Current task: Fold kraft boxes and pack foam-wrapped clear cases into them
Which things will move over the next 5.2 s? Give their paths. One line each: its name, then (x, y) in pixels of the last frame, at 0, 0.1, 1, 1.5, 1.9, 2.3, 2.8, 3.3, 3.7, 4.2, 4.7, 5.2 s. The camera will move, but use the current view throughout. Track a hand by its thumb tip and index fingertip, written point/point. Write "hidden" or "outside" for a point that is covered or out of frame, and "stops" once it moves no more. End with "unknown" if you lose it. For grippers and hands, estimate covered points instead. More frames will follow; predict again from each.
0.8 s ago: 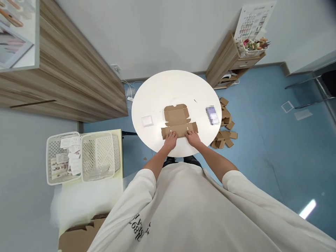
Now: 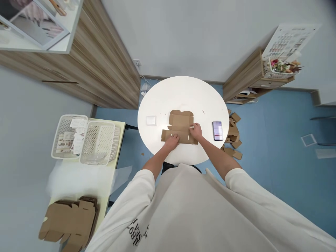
left hand: (178, 143)/(179, 139) (178, 143)/(180, 136) (177, 144)/(178, 140) (170, 143)/(175, 135) (168, 140)/(166, 131) (168, 141)/(171, 134) (174, 142)/(176, 138) (172, 143)/(172, 142) (174, 143)/(174, 136) (173, 143)/(177, 132) stops
right hand: (191, 129)/(191, 126) (190, 128)/(190, 125) (183, 142)/(185, 131) (183, 144)/(185, 130) (182, 144)/(185, 130) (183, 144)/(185, 131) (183, 144)/(186, 131) (184, 145)/(186, 131) (184, 144)/(186, 131) (184, 144)/(187, 132) (194, 144)/(198, 134) (192, 142)/(192, 135)

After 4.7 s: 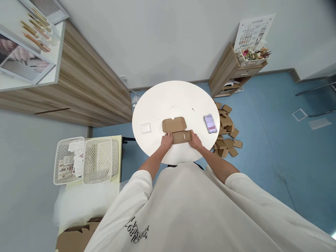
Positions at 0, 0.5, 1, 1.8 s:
right hand: (190, 141)/(192, 130) (188, 139)/(186, 133) (182, 140)/(182, 131) (185, 141)/(184, 140)

